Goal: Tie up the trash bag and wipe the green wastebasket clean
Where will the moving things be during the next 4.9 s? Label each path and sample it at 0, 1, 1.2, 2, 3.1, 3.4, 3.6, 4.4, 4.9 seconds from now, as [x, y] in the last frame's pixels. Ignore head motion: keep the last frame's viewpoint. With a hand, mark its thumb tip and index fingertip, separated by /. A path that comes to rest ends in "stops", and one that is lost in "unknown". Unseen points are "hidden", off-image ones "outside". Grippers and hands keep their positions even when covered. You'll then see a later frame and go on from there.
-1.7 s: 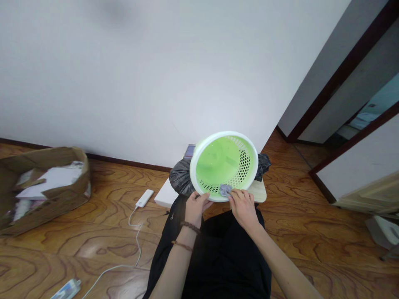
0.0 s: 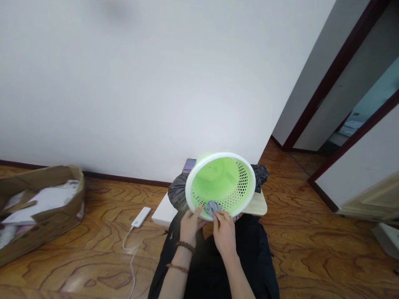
green wastebasket with white rim: [220, 185] [221, 185] [220, 186] [220, 184] [229, 189] [230, 188] [221, 184] [211, 182] [231, 172]
small gray cloth: [213, 208] [217, 209] [214, 212] [215, 210] [221, 212] [234, 209] [221, 208] [216, 207] [234, 197]
left hand: [203, 207]/[201, 208] [205, 211]/[203, 208] [204, 211]/[202, 208] [205, 211]/[204, 209] [208, 211]/[203, 210] [209, 211]/[204, 210] [208, 215]/[202, 209] [199, 210]/[197, 208] [218, 199]/[216, 195]
right hand: [219, 218]/[214, 212] [217, 225]/[214, 212] [214, 224]/[212, 217] [219, 220]/[213, 210] [221, 222]/[220, 213] [230, 217]/[229, 209] [219, 219]/[219, 209] [213, 218]/[212, 208] [231, 205]/[229, 198]

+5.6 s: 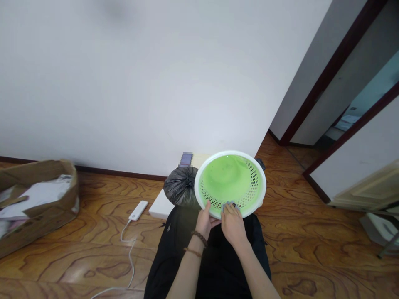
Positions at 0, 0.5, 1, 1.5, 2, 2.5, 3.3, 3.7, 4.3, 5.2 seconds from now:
green wastebasket with white rim: [230, 184] [228, 180] [229, 177] [229, 175] [227, 176] [229, 176] [227, 177] [227, 177] [233, 175] [229, 179]
small gray cloth: [229, 205] [227, 202] [232, 200] [233, 198] [229, 200] [236, 198] [234, 198] [236, 198] [240, 195] [233, 199]
left hand: [211, 201]/[216, 204] [212, 199]/[215, 200] [209, 197]/[208, 199] [212, 197]/[212, 197] [213, 198]/[213, 200] [214, 200]/[214, 200] [206, 199]/[201, 197] [208, 200]/[204, 200] [216, 195]/[213, 189] [220, 203]/[216, 200]
right hand: [224, 213]/[223, 205] [228, 215]/[225, 203] [234, 213]/[228, 201] [231, 204]/[230, 199] [227, 206]/[226, 201] [237, 204]/[234, 205] [238, 207]/[232, 200] [235, 210]/[231, 201] [237, 202]/[237, 198] [234, 207]/[229, 205]

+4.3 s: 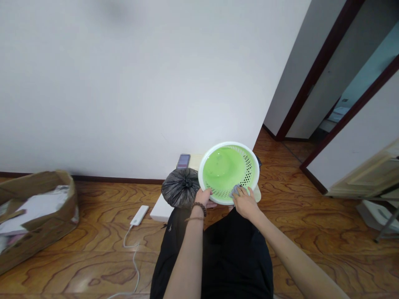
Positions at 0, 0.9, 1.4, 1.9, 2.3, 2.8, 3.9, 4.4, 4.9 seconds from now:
small gray cloth: [236, 191] [230, 195] [222, 200] [221, 199] [226, 197] [227, 191] [228, 195] [225, 198] [228, 192]
left hand: [213, 193]/[210, 188] [217, 201]/[214, 198] stops
right hand: [234, 198]/[234, 194] [231, 203]/[226, 202] [227, 205]/[225, 205] [226, 205]/[222, 202] [234, 200]/[230, 200] [236, 193]/[230, 189] [236, 189]/[234, 187] [228, 198]/[229, 193] [234, 188]/[233, 186]

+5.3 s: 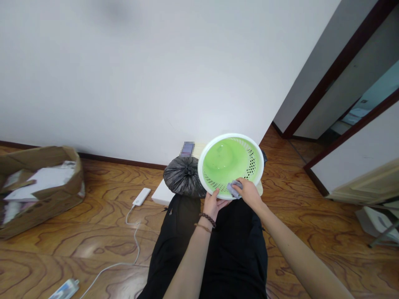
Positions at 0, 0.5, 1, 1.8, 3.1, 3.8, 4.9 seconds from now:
small gray cloth: [234, 188] [229, 191] [234, 187] [232, 189] [234, 191] [224, 192] [232, 187]
left hand: [219, 189]/[217, 186] [219, 189]/[217, 187] [219, 189]/[217, 187] [216, 188]/[217, 187] [208, 183]/[207, 184] [211, 185]/[209, 188] [213, 184]/[212, 188]
right hand: [234, 185]/[235, 184] [231, 195]/[227, 192] [237, 191]/[236, 191] [236, 196]/[230, 191] [239, 195]/[234, 190] [229, 197]/[224, 193] [237, 196]/[232, 188]

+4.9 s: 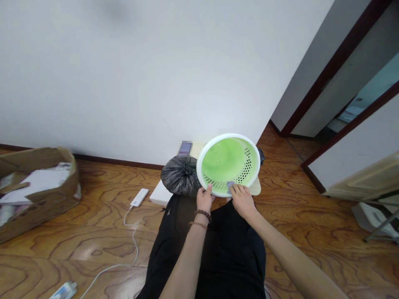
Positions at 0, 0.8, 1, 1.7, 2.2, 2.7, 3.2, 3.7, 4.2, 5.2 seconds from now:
small gray cloth: [231, 186] [228, 189] [223, 187] [229, 186] [224, 187] [222, 187] [228, 186] [224, 188] [221, 189] [227, 186]
left hand: [212, 184]/[210, 187] [211, 184]/[206, 183] [209, 184]/[204, 185] [209, 184]/[204, 185] [209, 185]/[204, 186] [209, 185]/[204, 186] [207, 183]/[201, 179] [209, 185]/[204, 184] [210, 187]/[205, 186] [210, 184]/[206, 182]
right hand: [235, 195]/[230, 187] [228, 196]/[226, 188] [226, 194]/[222, 188] [233, 191]/[229, 187] [229, 193]/[223, 188] [225, 198]/[221, 187] [234, 192]/[228, 186] [226, 193]/[222, 188] [221, 200]/[219, 188] [231, 192]/[225, 186]

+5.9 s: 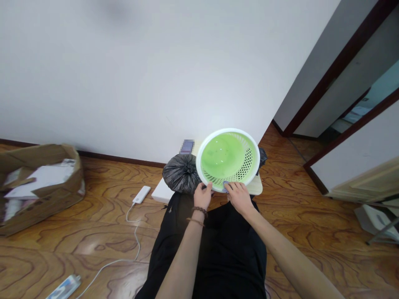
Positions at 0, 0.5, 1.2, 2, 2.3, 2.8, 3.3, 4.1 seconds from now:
small gray cloth: [226, 186] [234, 183] [231, 185] [225, 185] [223, 186] stops
right hand: [230, 191]/[225, 186] [236, 190]/[233, 182] [236, 190]/[230, 184] [231, 191]/[225, 185] [228, 193]/[222, 186] [221, 194]/[221, 184] [224, 195]/[225, 189] [225, 185]/[226, 184]

